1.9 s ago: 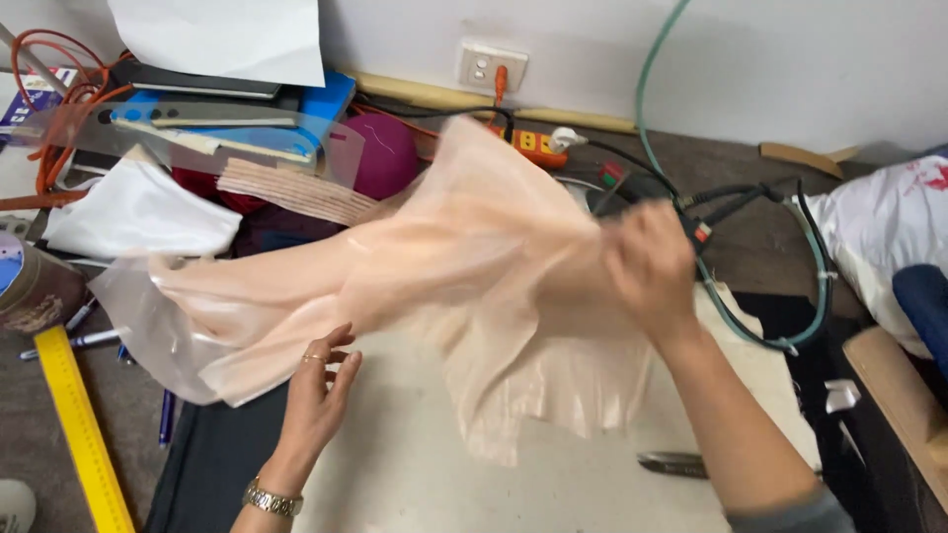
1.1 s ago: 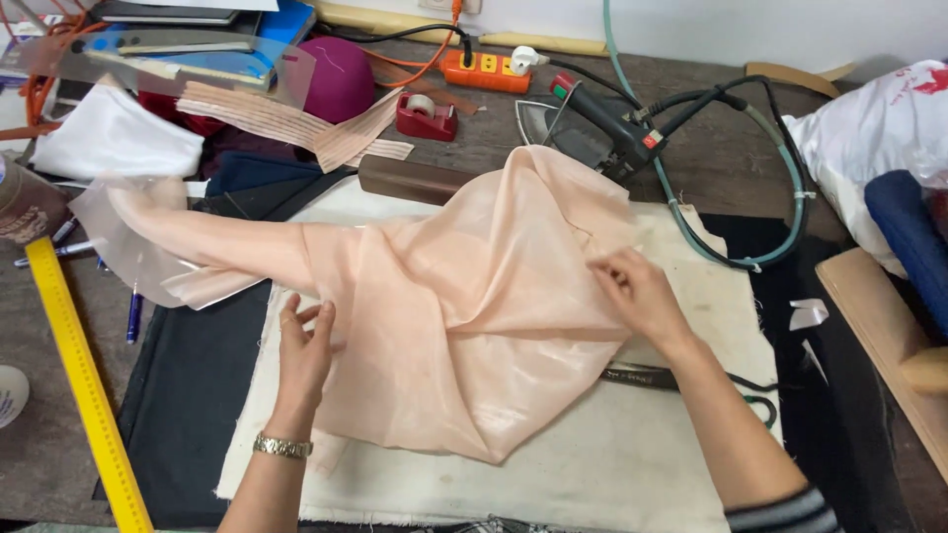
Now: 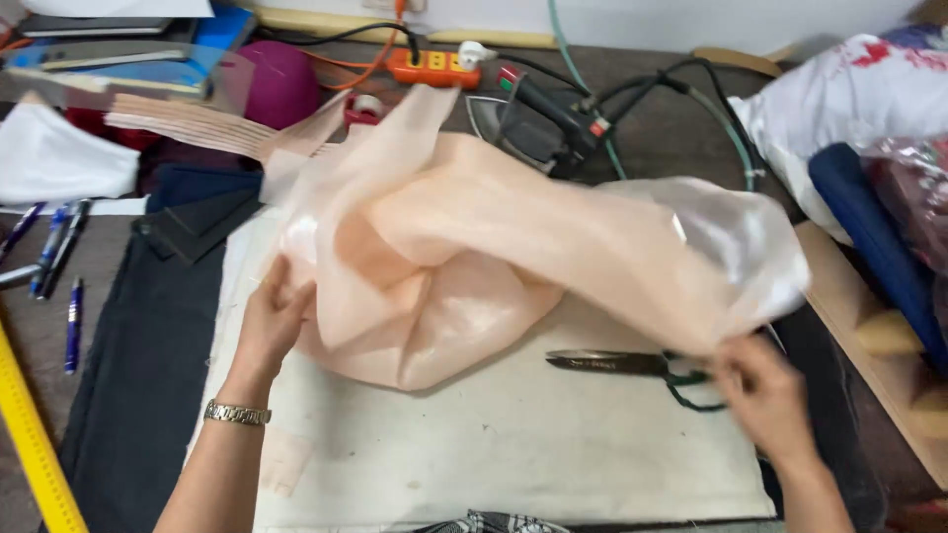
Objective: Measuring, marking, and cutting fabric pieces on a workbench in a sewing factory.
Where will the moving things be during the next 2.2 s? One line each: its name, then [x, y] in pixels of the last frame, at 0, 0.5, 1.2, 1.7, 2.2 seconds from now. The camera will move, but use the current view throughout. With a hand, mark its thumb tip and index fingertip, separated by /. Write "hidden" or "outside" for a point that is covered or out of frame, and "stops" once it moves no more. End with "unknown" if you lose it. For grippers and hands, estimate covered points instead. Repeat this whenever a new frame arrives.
large sheer peach fabric: [474, 244] [507, 283] [514, 261] [509, 231] [497, 321]
left hand: [309, 281]/[279, 254] [403, 235]/[366, 190] [474, 144]/[480, 147] [238, 281]/[240, 265] [247, 343]/[269, 334]
right hand: [721, 365]/[717, 357] [641, 300]/[637, 289] [698, 228]/[690, 227] [781, 384]/[770, 384] [722, 347]/[709, 349]

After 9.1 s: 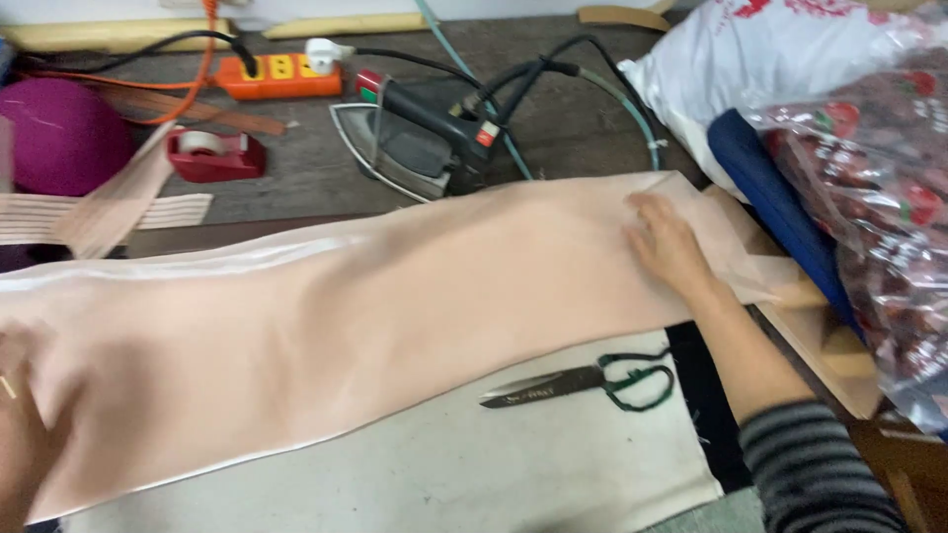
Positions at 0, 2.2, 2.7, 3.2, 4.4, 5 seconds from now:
large sheer peach fabric: [378, 326] [341, 375] [340, 396] [380, 396] [354, 410] [353, 415]
right hand: [633, 231]/[630, 204] [671, 249]/[650, 243] [672, 353]/[657, 342] [749, 332]/[759, 328] [710, 318]/[717, 345] [648, 291]/[672, 284]

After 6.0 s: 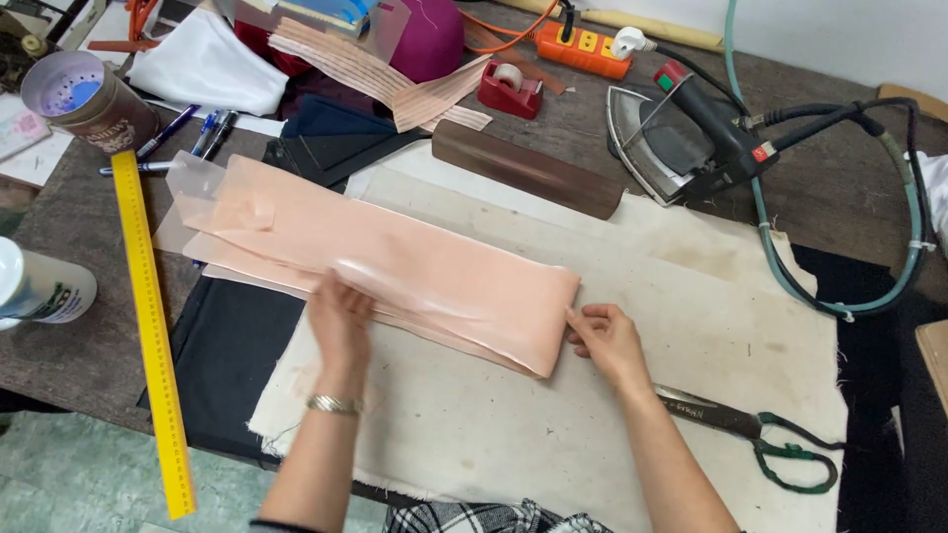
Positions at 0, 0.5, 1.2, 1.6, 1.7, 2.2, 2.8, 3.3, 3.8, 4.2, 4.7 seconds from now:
large sheer peach fabric: [393, 266] [393, 267] [386, 268] [390, 271] [393, 270] [400, 284] [450, 287] [495, 289] [535, 308] [538, 304] [519, 363]
tiny peach fabric scrap: [255, 212] [248, 219] [143, 296] [85, 339] stops
left hand: [336, 273]/[342, 275] [281, 230]/[242, 213] [63, 318]/[36, 304] [295, 272]/[299, 249] [288, 266]/[295, 250] [245, 298]/[205, 286] [285, 260]/[267, 283] [421, 272]/[432, 268] [568, 345]/[591, 325] [610, 393]/[602, 328] [525, 429]/[555, 413]
right hand: [567, 311]/[584, 313] [543, 328]/[560, 326] [541, 330]/[553, 328] [540, 330]/[555, 326] [538, 330]/[554, 326] [567, 324]/[580, 317] [484, 309]/[500, 262] [571, 273]/[530, 264] [625, 309]/[632, 298] [620, 321]/[638, 305] [639, 380]/[649, 353]

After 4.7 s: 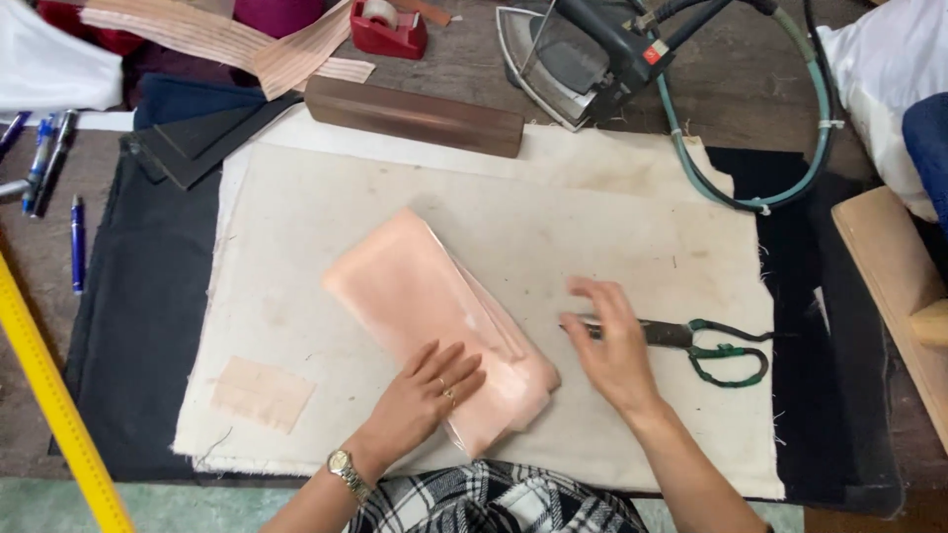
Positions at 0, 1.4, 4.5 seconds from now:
large sheer peach fabric: [441, 326] [404, 271] hidden
left hand: [458, 391]/[485, 368] [414, 306]/[412, 285] [757, 429]/[744, 417]
right hand: [556, 320]/[562, 290] [510, 250]/[502, 254] outside

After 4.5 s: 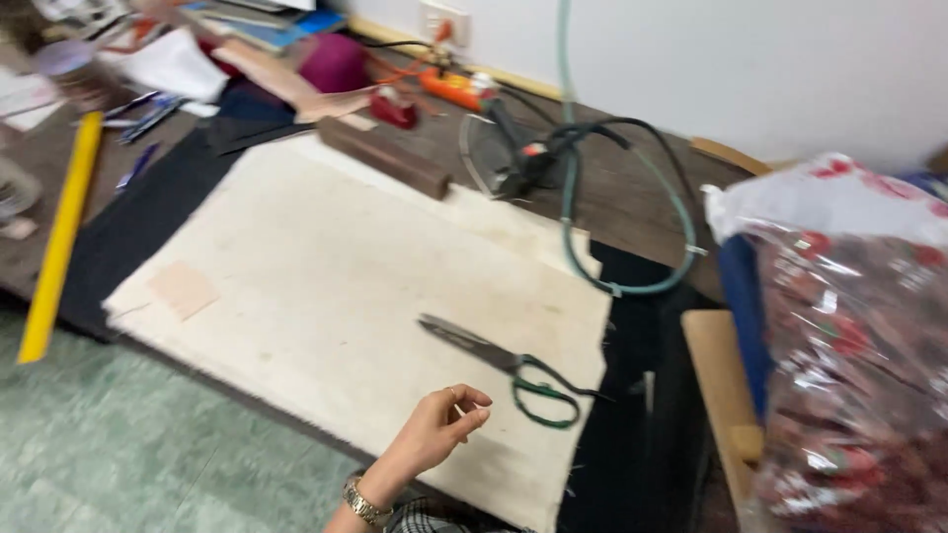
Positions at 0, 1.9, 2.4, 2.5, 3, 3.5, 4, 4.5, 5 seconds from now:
rectangular peach fabric swatch: [182, 289] [182, 289] outside outside outside outside outside outside outside
left hand: [486, 412]/[487, 408] outside outside outside outside outside outside outside outside
right hand: [891, 434]/[853, 407] [197, 297]/[222, 287] outside/[1, 208] outside outside outside outside outside outside

